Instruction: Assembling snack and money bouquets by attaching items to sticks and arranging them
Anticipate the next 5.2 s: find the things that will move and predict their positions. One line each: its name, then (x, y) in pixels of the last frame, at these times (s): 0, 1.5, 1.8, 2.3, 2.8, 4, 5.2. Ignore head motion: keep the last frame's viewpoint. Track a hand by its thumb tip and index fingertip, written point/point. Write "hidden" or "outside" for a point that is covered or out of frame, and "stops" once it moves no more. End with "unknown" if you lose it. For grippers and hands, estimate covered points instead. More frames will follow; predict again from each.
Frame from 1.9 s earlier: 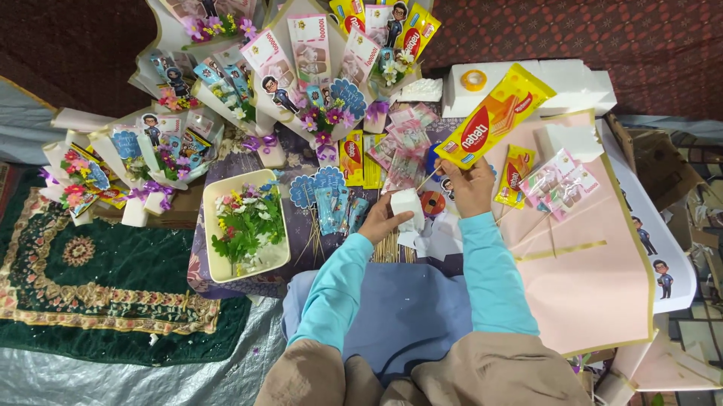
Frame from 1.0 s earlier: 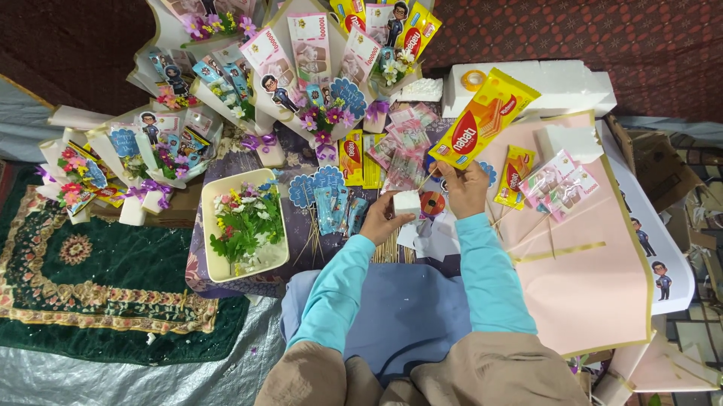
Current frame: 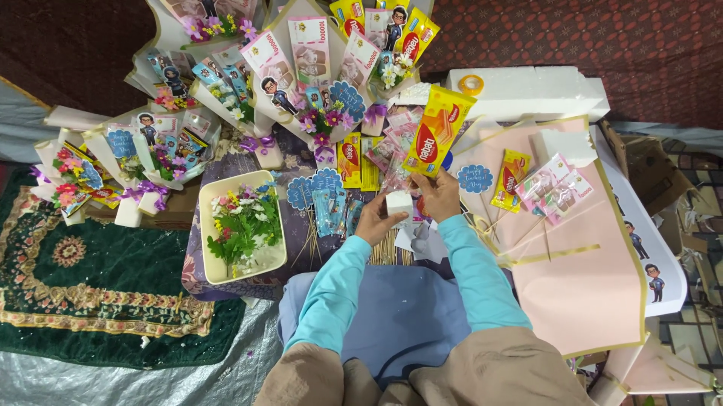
white foam block: (399, 204) (403, 209) (403, 211) (401, 211) (408, 218) (391, 197) (396, 200)
yellow wafer pack on a stick: (437, 132) (414, 120) (415, 121) (422, 125) (468, 133) (466, 149) (422, 118)
yellow wafer pack on a stick: (511, 180) (513, 172) (503, 174) (489, 161) (447, 142) (372, 143) (333, 135)
left hand: (406, 216)/(399, 197) (404, 214)/(402, 200) (407, 215)/(403, 199) (404, 217)/(401, 200) (414, 227)/(410, 207) (416, 228)/(409, 205) (407, 213)/(396, 193)
right hand: (417, 174)/(416, 173) (490, 196)/(520, 195) (487, 199)/(524, 192) (485, 196)/(499, 193) (430, 182)/(439, 165) (394, 182)/(399, 167) (415, 174)/(407, 183)

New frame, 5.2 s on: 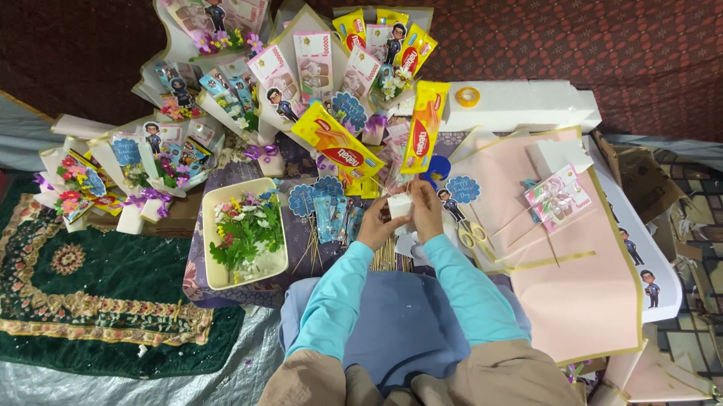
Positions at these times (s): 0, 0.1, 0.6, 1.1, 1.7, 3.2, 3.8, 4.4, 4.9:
white foam block: (399, 206) (399, 207) (402, 215) (401, 219) (399, 221) (397, 220) (397, 221) (389, 226) (390, 231)
yellow wafer pack on a stick: (425, 127) (429, 131) (418, 135) (407, 138) (403, 141) (402, 139) (398, 142) (391, 148) (398, 150)
yellow wafer pack on a stick: (338, 142) (335, 145) (330, 159) (339, 160) (326, 158) (349, 166) (352, 165) (343, 172) (346, 174)
left hand: (409, 219)/(398, 200) (410, 222)/(398, 201) (360, 185)/(353, 176) (368, 189)/(365, 185) (357, 186)/(355, 187) (383, 198)/(383, 200) stops
right hand: (417, 181)/(409, 190) (412, 185)/(403, 189) (409, 188)/(402, 195) (406, 191)/(399, 198) (403, 193)/(395, 200) (406, 192)/(398, 198) (406, 193)/(400, 198) (393, 197)/(390, 200) (394, 200)/(390, 205)

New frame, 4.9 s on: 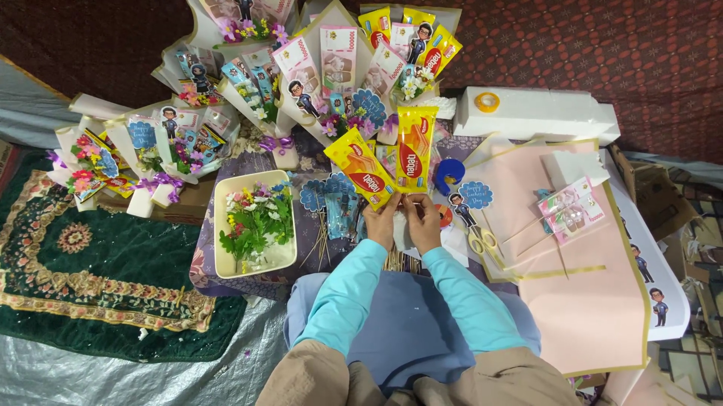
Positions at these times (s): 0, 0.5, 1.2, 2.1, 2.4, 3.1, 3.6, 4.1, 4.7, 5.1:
yellow wafer pack on a stick: (415, 149) (406, 141) (410, 144) (412, 142) (428, 159) (411, 155) (391, 144) (386, 143) (415, 140) (419, 142)
yellow wafer pack on a stick: (360, 169) (352, 159) (348, 159) (352, 147) (374, 150) (361, 148) (349, 145) (350, 147) (369, 152) (368, 154)
blue tape dispenser: (448, 176) (453, 173) (445, 173) (433, 181) (441, 190) (421, 197) (408, 188) (407, 181) (427, 191) (427, 192)
left hand: (400, 194)/(395, 193) (388, 186)/(384, 185) (389, 189)/(389, 189) (392, 185)/(389, 178) (400, 196)/(398, 185) (394, 191)/(392, 181) (383, 185)/(382, 177) (384, 182)/(384, 176) (404, 183)/(397, 186) (402, 186)/(398, 189)
right hand: (407, 198)/(403, 203) (458, 190)/(450, 185) (433, 185)/(447, 183) (429, 178)/(445, 159) (424, 189)/(433, 170) (426, 195)/(424, 200) (429, 202)/(427, 203) (424, 203)/(422, 188) (416, 200)/(434, 160) (436, 196)/(455, 166)

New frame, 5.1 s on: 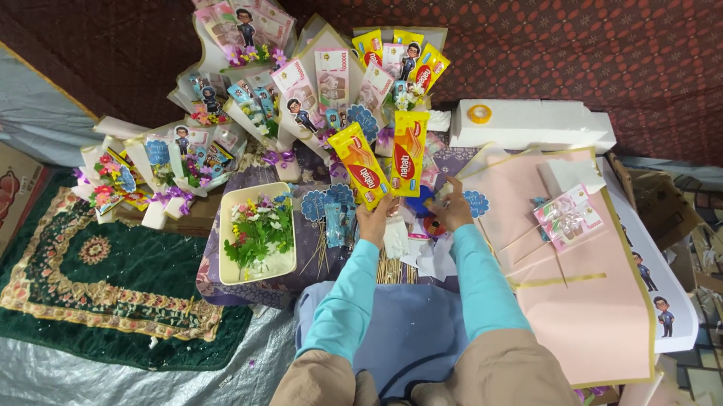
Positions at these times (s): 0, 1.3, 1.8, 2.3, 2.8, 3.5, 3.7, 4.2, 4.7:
blue tape dispenser: (419, 202) (434, 193) stops
right hand: (429, 206)/(447, 176) (404, 191)/(420, 174) (404, 190)/(428, 181) (394, 201)/(401, 191) (394, 198)/(398, 190) (393, 205)/(397, 197) (394, 200)/(398, 193) (396, 200)/(399, 196) (393, 201)/(402, 187)

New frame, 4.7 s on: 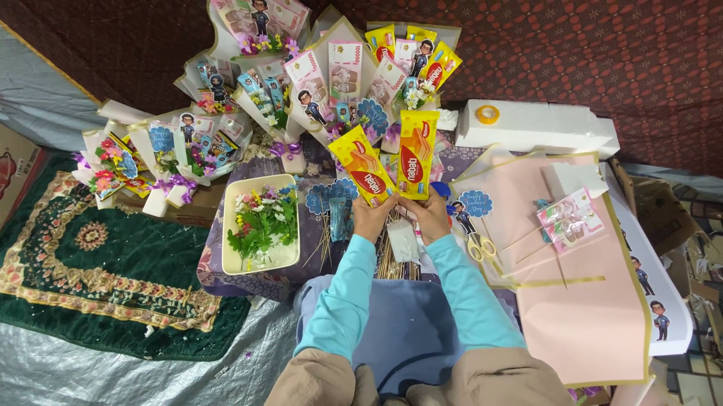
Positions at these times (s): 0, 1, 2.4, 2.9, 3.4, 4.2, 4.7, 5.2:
white foam block: (402, 240) (408, 231) (405, 222) (407, 231) (371, 235) (388, 239) stops
yellow wafer pack on a stick: (416, 155) (433, 158) (353, 175) (355, 176) (429, 185) (455, 226) stops
yellow wafer pack on a stick: (363, 166) (380, 157) (400, 155) (396, 161) (412, 168) (429, 200) stops
blue tape dispenser: (441, 194) (441, 194) (436, 194) (441, 193) (469, 167) (403, 189) (393, 197) (394, 197)
left hand: (398, 196)/(389, 193) (399, 197)/(371, 173) (383, 203)/(371, 193) (384, 207)/(373, 198) (402, 213)/(407, 192) (409, 202)/(388, 167) (393, 208)/(386, 179) (394, 205)/(383, 179)
right hand: (397, 199)/(407, 186) (413, 197)/(421, 188) (443, 214)/(447, 202) (440, 206)/(447, 200) (478, 179)/(491, 171) (416, 210)/(424, 185) (411, 208)/(413, 207) (418, 212)/(420, 213)

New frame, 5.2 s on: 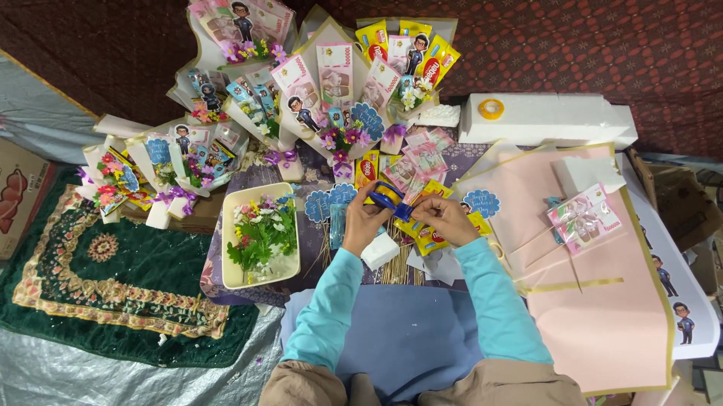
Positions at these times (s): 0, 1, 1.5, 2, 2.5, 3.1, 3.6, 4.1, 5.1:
white foam block: (380, 250) (380, 250) (380, 250) (406, 252) (407, 250) (403, 254) (407, 255) (406, 252) (398, 244)
yellow wafer pack on a stick: (452, 233) (452, 233) (452, 233) (399, 167) (390, 167) (396, 167) (402, 171) (397, 168) (463, 179)
yellow wafer pack on a stick: (423, 208) (423, 208) (423, 208) (437, 179) (433, 168) (438, 172) (444, 174) (440, 175) (416, 164)
blue tape dispenser: (389, 202) (403, 196) (497, 184) (494, 190) stops
left hand: (390, 210)/(378, 183) (407, 205)/(399, 200) (417, 230)/(419, 216) (408, 211)/(413, 212) (407, 207)/(408, 224) (406, 212)/(412, 215) (415, 212)/(414, 228) (409, 209)/(402, 231) (412, 232)/(388, 200)
right hand: (416, 216)/(418, 216) (416, 206)/(435, 186) (496, 185)/(524, 177) (453, 187)/(456, 184) (417, 202)/(426, 194) (417, 206)/(428, 198) (419, 209)/(427, 197) (414, 205)/(438, 198) (422, 203)/(427, 189)

